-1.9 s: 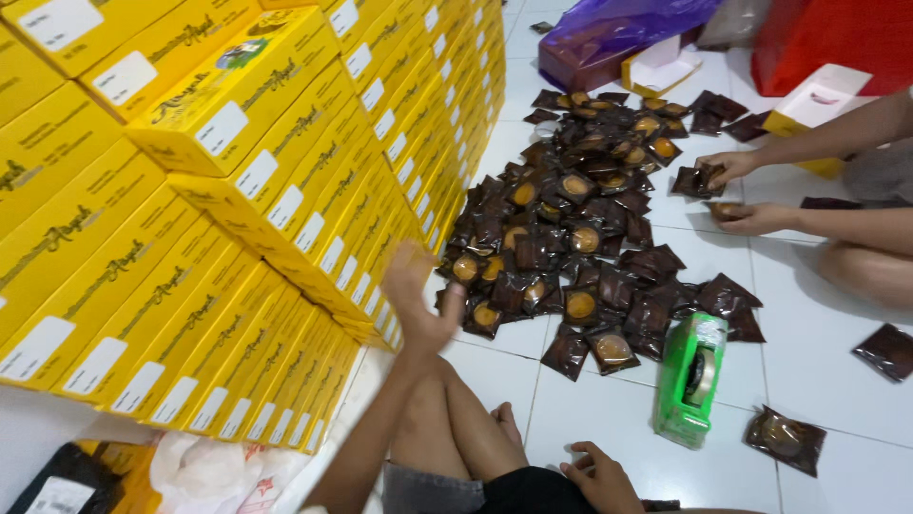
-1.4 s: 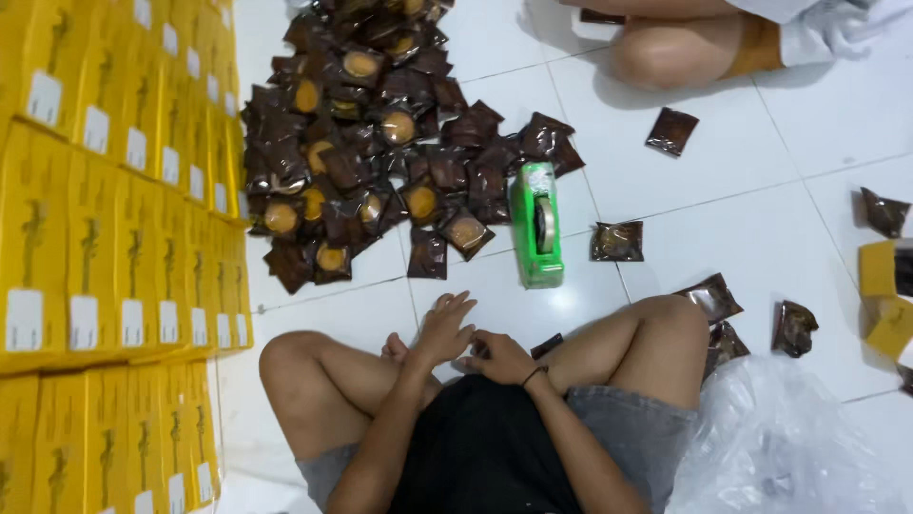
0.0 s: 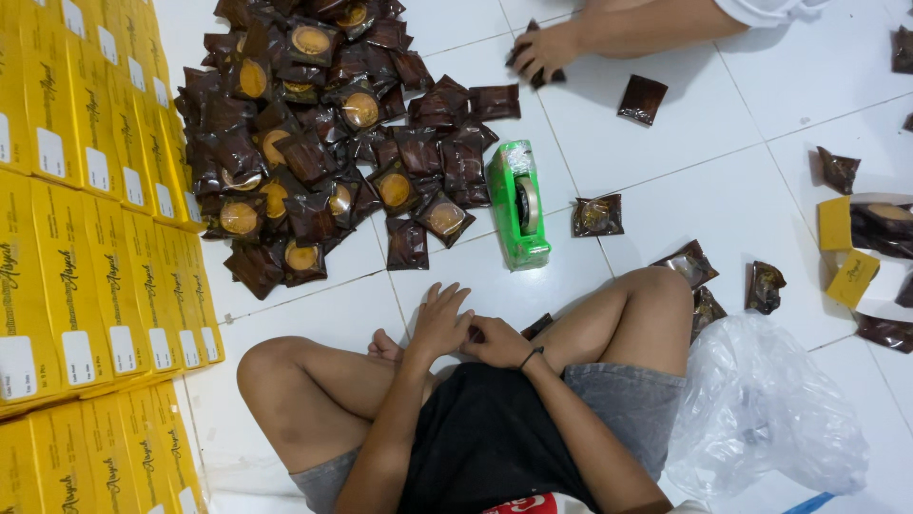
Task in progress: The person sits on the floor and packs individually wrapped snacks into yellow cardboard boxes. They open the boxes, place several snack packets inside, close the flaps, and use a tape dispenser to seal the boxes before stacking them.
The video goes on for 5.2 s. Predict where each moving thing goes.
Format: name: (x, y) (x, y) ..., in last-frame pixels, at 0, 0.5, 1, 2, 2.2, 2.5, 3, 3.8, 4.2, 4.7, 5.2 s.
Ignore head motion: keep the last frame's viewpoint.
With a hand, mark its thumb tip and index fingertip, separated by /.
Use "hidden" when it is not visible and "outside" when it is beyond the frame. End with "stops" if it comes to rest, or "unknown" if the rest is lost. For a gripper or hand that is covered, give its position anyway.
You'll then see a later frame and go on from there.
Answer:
yellow snack box: hidden hidden hidden hidden hidden hidden hidden hidden (658, 174) (688, 216) (608, 213)
left hand: (472, 320)/(470, 300) (471, 320)/(470, 300) (472, 320)/(471, 300) (472, 322)/(471, 303) (472, 322)/(471, 301) (471, 323)/(470, 302) (472, 323)/(470, 302) (471, 323)/(470, 302) (472, 320)/(470, 301) (473, 320)/(468, 301) (484, 315)/(453, 269)
right hand: (457, 353)/(465, 346) (458, 353)/(464, 345) (457, 353)/(464, 346) (459, 353)/(464, 347) (456, 352)/(463, 347) (456, 352)/(463, 346) (456, 352)/(464, 347) (458, 353)/(464, 347) (459, 350)/(466, 346) (651, 232)/(693, 227) (614, 300)/(633, 236)

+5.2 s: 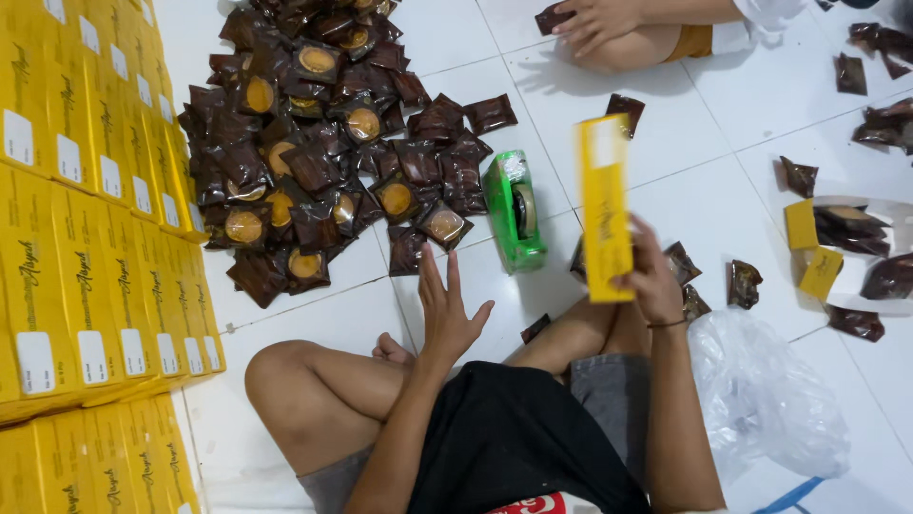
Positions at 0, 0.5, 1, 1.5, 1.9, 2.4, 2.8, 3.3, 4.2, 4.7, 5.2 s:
yellow snack box: (605, 208) (452, 294) (439, 285) (443, 280) (455, 265) (461, 233) (456, 262) (462, 275) (432, 324) hidden hidden
left hand: (492, 309)/(462, 264) (465, 318)/(461, 273) (454, 309)/(455, 270) (458, 304)/(437, 254) (440, 323)/(428, 267) (456, 290)/(425, 257) (471, 296)/(455, 278) (481, 302)/(437, 277) (419, 390)/(388, 334) outside unknown
right hand: (614, 290)/(628, 230) (526, 264)/(549, 238) (521, 270)/(519, 282) (542, 238)/(542, 250) (460, 293)/(485, 280) (531, 270)/(525, 274) (478, 271)/(502, 285) (533, 234)/(534, 244) (440, 339)/(424, 307) (520, 287)/(526, 251) (682, 286)/(745, 267)

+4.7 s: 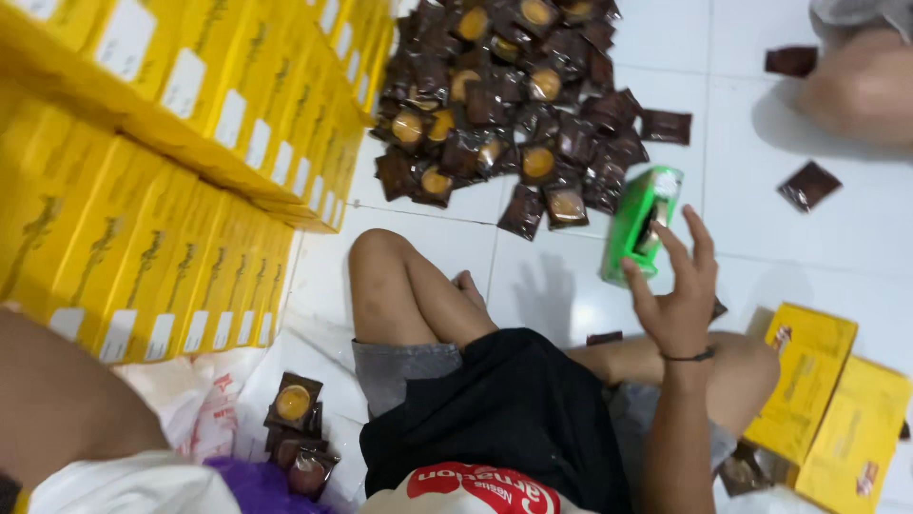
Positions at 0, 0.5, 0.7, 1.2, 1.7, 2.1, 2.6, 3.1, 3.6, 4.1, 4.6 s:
yellow snack box: (799, 380) (815, 373) (814, 368) (642, 276) (541, 266) (545, 260) (570, 259) (548, 246) stops
stack of brown snack packets: hidden hidden hidden hidden hidden hidden hidden (569, 166) (532, 143) (499, 157) (477, 159)
right hand: (633, 272)/(658, 241) (786, 373)/(873, 392) (778, 374)/(846, 385) (614, 316)/(698, 287) (616, 298)/(650, 269) (540, 289)/(577, 250) (572, 281)/(562, 258) (565, 179)/(579, 157) (535, 163)/(549, 137) (553, 150)/(554, 138) (556, 161)/(569, 147)

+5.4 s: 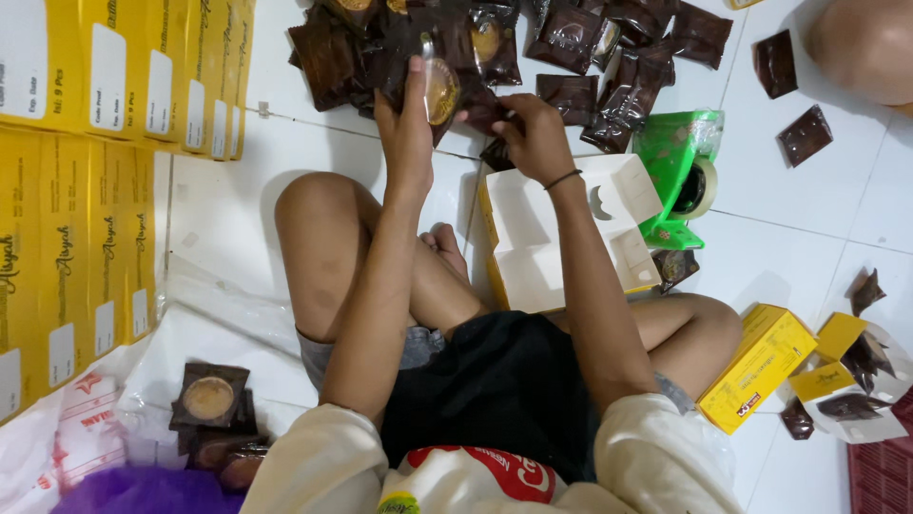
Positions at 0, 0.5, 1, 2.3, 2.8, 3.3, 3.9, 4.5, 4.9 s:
stack of brown snack packets: (431, 89) (503, 141) (582, 271) (625, 261) (614, 271) stops
stack of brown snack packets: hidden hidden (532, 147) (532, 133) (501, 117) (527, 106) (544, 117) (558, 185) (557, 192)
left hand: (421, 74)/(406, 61) (516, 126)/(512, 112) (525, 234)/(498, 184) (512, 165)/(521, 130) (512, 112)/(529, 115) (528, 107)/(503, 73) (548, 118)/(535, 84) (554, 175)/(557, 159) (546, 169)/(559, 166)
right hand: (501, 131)/(497, 113) (558, 140)/(548, 156) (583, 266)/(610, 237) (587, 258)/(652, 263) (624, 186)/(662, 173) (583, 78)/(580, 71) (565, 120)/(584, 82) (594, 193)/(614, 151) (601, 189)/(603, 157)

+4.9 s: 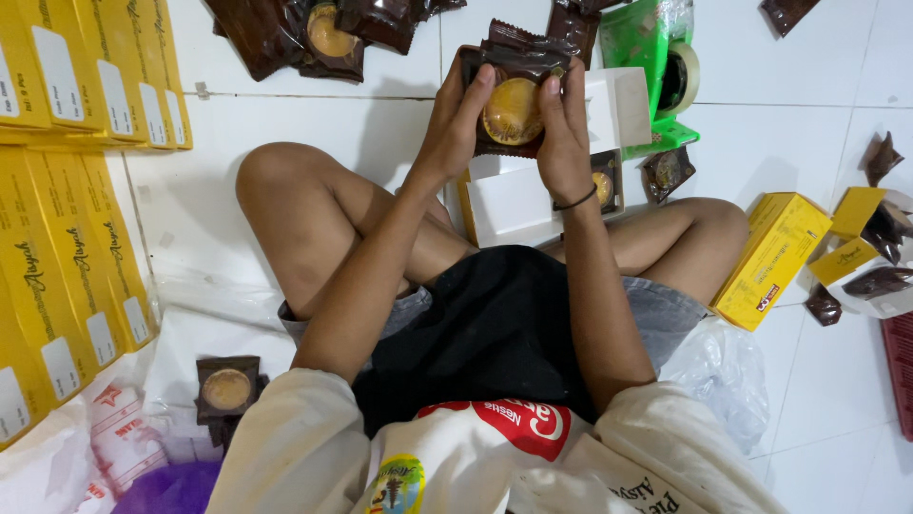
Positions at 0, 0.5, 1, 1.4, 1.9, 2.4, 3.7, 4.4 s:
yellow snack box: (549, 164) (546, 156) (554, 155) (547, 143) (547, 143) (547, 143) (567, 165) (544, 143)
stack of brown snack packets: (512, 104) (532, 205) (559, 183) (553, 194) (553, 194) (553, 194) (553, 194) hidden
stack of brown snack packets: hidden hidden hidden hidden (418, 11) (424, 3) (502, 198) hidden
left hand: (489, 75)/(506, 73) (499, 175)/(458, 90) (472, 154)/(486, 99) (468, 56)/(456, 45) (424, 2)/outside outside (493, 126)/(484, 74) (508, 186)/(505, 124)
right hand: (556, 87)/(555, 55) (548, 190)/(581, 161) (522, 186)/(571, 164) (529, 39)/outside outside outside (495, 216)/(501, 183) (544, 199)/(575, 140)

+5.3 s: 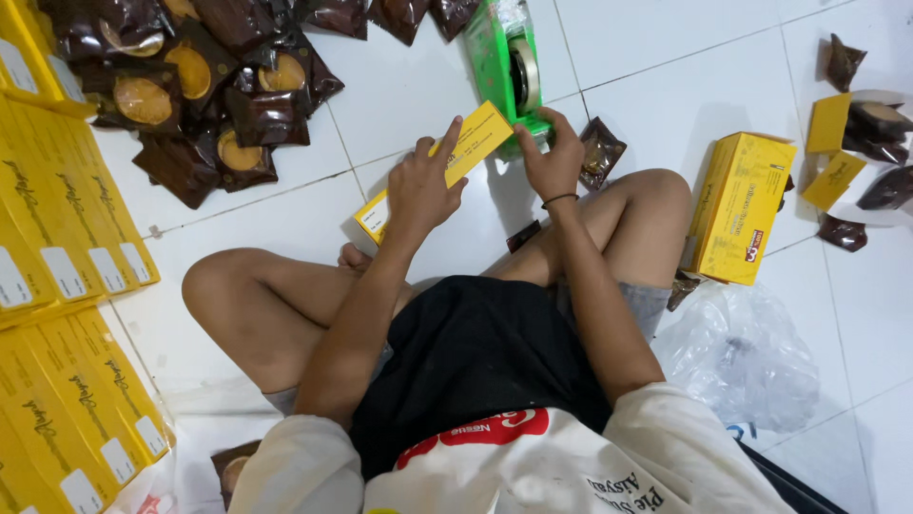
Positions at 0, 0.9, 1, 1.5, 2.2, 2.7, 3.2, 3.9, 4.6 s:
yellow snack box: (435, 171) (434, 177) (433, 172) (443, 161) (441, 152) (432, 149) (422, 153) stops
left hand: (467, 189)/(458, 126) (449, 196)/(479, 150) (470, 179)/(459, 132) (447, 214)/(428, 124) (449, 189)/(424, 127) (449, 185)/(418, 153) (437, 184)/(400, 150) (447, 191)/(379, 149) (447, 191)/(411, 165)
right hand: (522, 131)/(545, 113) (550, 127)/(552, 127) (545, 120)/(540, 139) (458, 183)/(457, 188) (490, 167)/(509, 182) (523, 151)/(518, 166) (491, 161)/(536, 133) (544, 113)/(551, 104) (551, 118)/(561, 131)

